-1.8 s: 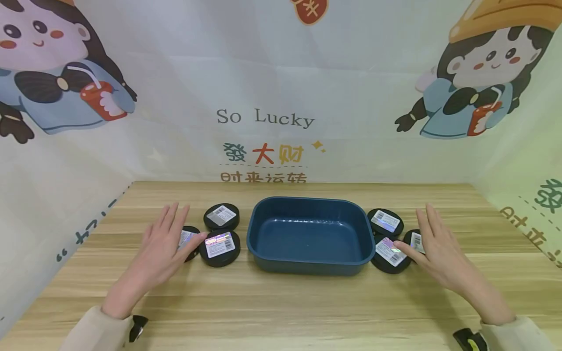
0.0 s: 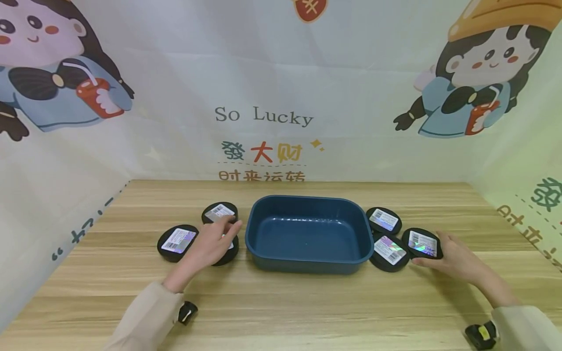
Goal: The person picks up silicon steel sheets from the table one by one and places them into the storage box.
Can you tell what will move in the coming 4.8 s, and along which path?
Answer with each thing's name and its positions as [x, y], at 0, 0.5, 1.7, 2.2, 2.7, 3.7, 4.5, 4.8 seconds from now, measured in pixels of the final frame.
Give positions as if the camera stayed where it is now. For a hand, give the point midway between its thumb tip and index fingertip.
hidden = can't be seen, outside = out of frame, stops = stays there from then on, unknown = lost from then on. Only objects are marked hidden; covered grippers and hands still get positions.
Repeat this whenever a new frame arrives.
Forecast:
black round disc with label: [422, 244] [423, 244] [423, 243] [422, 243] [428, 246] [419, 232] [381, 223] [368, 219]
left hand: [235, 215] [244, 221] [247, 225] stops
right hand: [408, 242] [408, 250] [407, 246] [410, 248] [414, 247] [404, 233] [367, 223] [356, 220]

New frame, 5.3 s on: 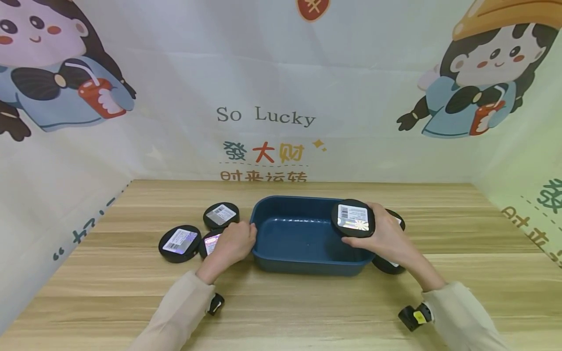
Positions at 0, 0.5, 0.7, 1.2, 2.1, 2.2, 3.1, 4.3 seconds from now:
black round disc with label: [353, 218] [340, 220] [338, 221] [332, 224] [330, 235] stops
right hand: [344, 217] [330, 219] [331, 218] [327, 221] [324, 239] [324, 241] [325, 244] [349, 212]

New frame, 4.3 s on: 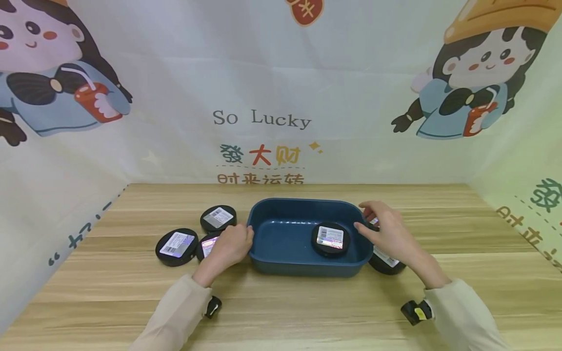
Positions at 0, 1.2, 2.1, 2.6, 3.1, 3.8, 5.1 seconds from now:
black round disc with label: [386, 259] [386, 259] [386, 254] [383, 254] [383, 252] [386, 237] [373, 221]
right hand: [346, 213] [380, 236] [374, 252] [371, 253] [372, 253] [377, 239] [367, 220]

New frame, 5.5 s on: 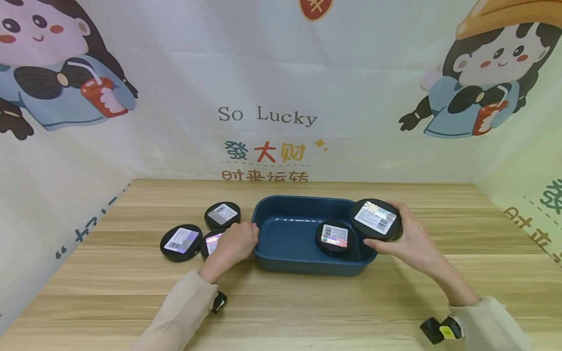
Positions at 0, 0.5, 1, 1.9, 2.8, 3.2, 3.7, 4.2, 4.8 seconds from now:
black round disc with label: [376, 218] [363, 215] [348, 215] [339, 224] [337, 230] stops
right hand: [364, 217] [351, 214] [338, 214] [331, 219] [330, 225] [330, 230] [329, 232] [326, 230] [328, 224]

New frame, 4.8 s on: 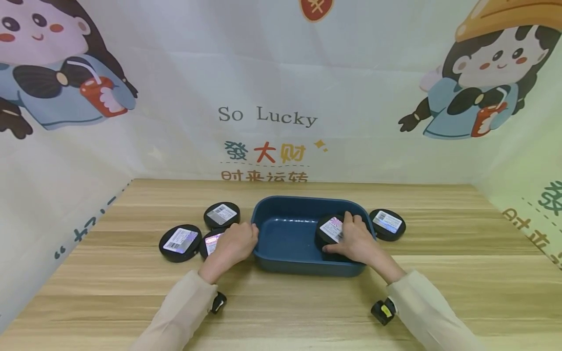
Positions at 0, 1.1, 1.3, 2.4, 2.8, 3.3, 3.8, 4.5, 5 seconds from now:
right hand: [327, 225] [357, 210] [363, 208] [378, 219] [374, 230] [371, 231] [373, 227] stops

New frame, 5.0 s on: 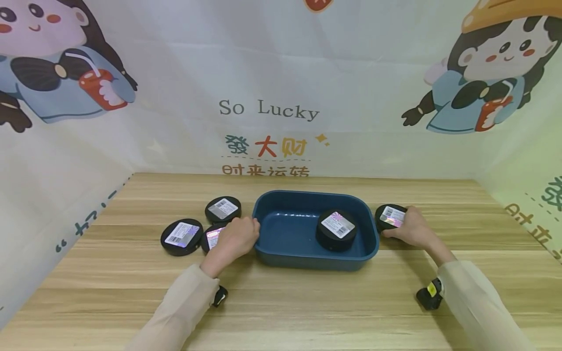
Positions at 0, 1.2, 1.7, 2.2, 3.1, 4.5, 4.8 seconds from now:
black round disc with label: [392, 218] [391, 210] [380, 212] [367, 210] [353, 213] [340, 218] [340, 219]
right hand: [377, 223] [377, 208] [367, 210] [355, 209] [340, 210] [332, 215] [333, 215]

